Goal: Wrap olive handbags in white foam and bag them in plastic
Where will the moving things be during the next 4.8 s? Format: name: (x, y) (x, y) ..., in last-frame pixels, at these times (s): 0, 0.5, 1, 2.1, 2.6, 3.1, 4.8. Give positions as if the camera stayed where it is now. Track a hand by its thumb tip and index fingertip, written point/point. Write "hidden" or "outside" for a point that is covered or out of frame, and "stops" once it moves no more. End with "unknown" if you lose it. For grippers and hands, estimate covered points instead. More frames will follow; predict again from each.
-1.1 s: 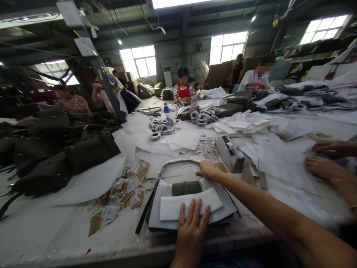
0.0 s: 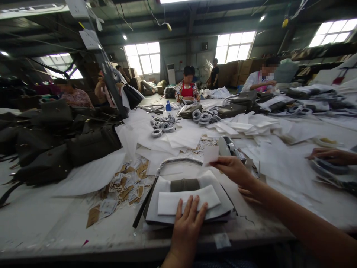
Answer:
small white foam square: (211, 154) (211, 200) (211, 196) hidden hidden hidden hidden
small white foam square: (222, 240) (222, 240) (222, 240) (226, 252) (224, 247) (228, 255) hidden
left hand: (203, 219)/(207, 204) (193, 217)/(207, 201) (212, 219)/(213, 199) (214, 219)/(213, 200) (213, 218)/(214, 202) (210, 217)/(214, 203) (201, 216)/(210, 205)
right hand: (210, 166)/(208, 166) (226, 220)/(213, 214) (228, 223)/(216, 218) outside (238, 261)/(230, 262) (241, 259)/(233, 262) unknown

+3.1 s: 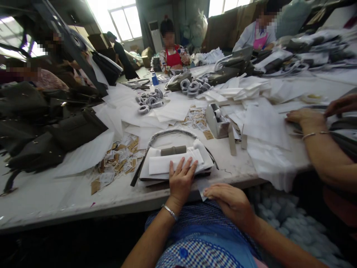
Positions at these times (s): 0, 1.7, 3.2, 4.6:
left hand: (194, 173)/(197, 162) (187, 173)/(194, 164) (191, 172)/(194, 164) (189, 171)/(193, 166)

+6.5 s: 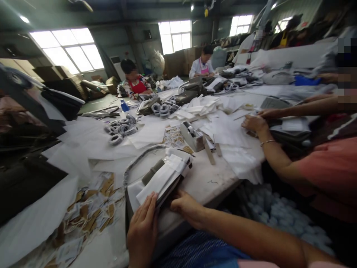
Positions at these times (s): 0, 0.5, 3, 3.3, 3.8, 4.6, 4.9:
olive handbag with white foam padding: (159, 182) (158, 184) (146, 177) (144, 175) (159, 171) (178, 187) (174, 188)
left hand: (154, 210)/(156, 194) (157, 211)/(157, 199) (139, 207)/(127, 197) (136, 206)/(123, 197) (155, 200)/(152, 189) (172, 218)/(177, 210) (172, 217)/(177, 208)
right hand: (171, 208)/(169, 197) (172, 208)/(167, 200) (162, 162)/(160, 159) (165, 166)/(160, 158) (165, 205)/(160, 188) (157, 159)/(161, 156) (159, 159)/(161, 157)

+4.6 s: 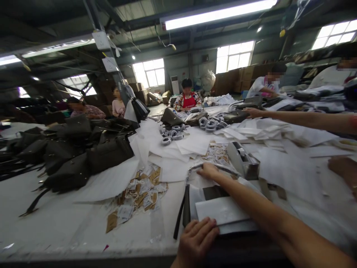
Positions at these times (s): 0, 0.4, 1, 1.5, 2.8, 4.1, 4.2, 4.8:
olive handbag with white foam padding: (223, 207) (218, 206) (224, 207) (226, 204) (232, 205) (229, 206) (230, 206) (232, 206)
small white foam square: hidden hidden (193, 161) (203, 188) (218, 237) hidden hidden hidden
small white foam square: hidden hidden hidden hidden hidden (220, 262) (220, 262) outside
left hand: (213, 236)/(219, 231) (212, 235)/(219, 229) (218, 235)/(225, 229) (219, 234)/(226, 227) (213, 234)/(219, 222) (212, 234)/(221, 224) stops
right hand: (198, 169)/(201, 168) (199, 170)/(201, 169) (191, 165)/(193, 164) (207, 190)/(203, 190) (233, 260)/(225, 255) (202, 192)/(207, 197) (200, 194)/(204, 197) outside/(222, 264)

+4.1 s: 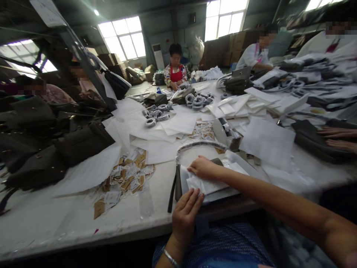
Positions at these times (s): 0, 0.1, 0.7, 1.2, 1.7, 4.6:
small white foam square: (202, 225) (202, 225) (207, 229) (212, 233) (208, 219) hidden
right hand: (188, 169)/(193, 173) (186, 171)/(190, 173) (218, 228)/(205, 225) (223, 234)/(211, 237) (215, 214)/(206, 217) (257, 150)/(254, 151)

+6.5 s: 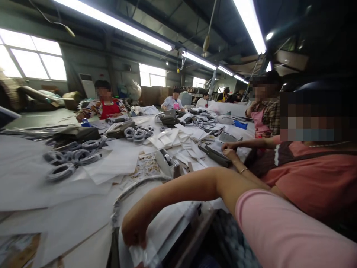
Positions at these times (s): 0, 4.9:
right hand: (145, 255)/(143, 245) (100, 151)/(99, 148)

